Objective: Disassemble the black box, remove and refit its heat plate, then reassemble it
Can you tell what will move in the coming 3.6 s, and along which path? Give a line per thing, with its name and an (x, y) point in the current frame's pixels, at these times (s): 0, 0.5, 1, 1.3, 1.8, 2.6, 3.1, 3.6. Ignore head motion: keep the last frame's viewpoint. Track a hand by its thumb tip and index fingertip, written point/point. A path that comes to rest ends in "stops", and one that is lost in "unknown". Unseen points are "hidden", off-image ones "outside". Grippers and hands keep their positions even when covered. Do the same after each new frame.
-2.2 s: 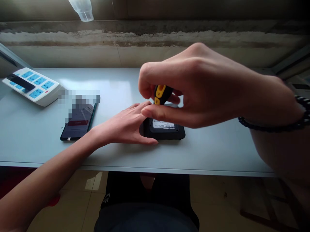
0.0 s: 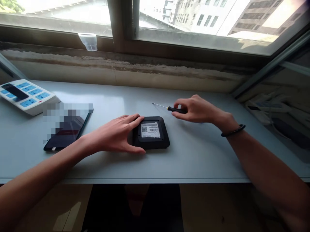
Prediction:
black and yellow screwdriver: (173, 109) (175, 117) stops
left hand: (145, 151)/(145, 118) (148, 152)/(145, 116) (138, 119)/(141, 115) (136, 120)/(142, 118) (140, 127)/(144, 116) (150, 140)/(148, 114) (153, 141)/(152, 113) (151, 147)/(148, 108)
right hand: (173, 113)/(177, 112) (173, 117)/(185, 120) (177, 115)/(184, 122) (176, 115)/(185, 122) (172, 112)/(180, 115) stops

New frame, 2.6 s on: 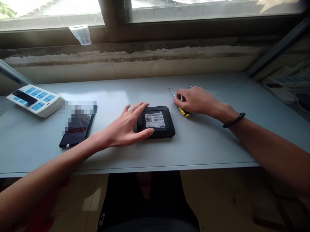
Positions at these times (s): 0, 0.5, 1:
left hand: (154, 132)/(150, 106) (157, 132)/(155, 104) (156, 138)/(150, 100)

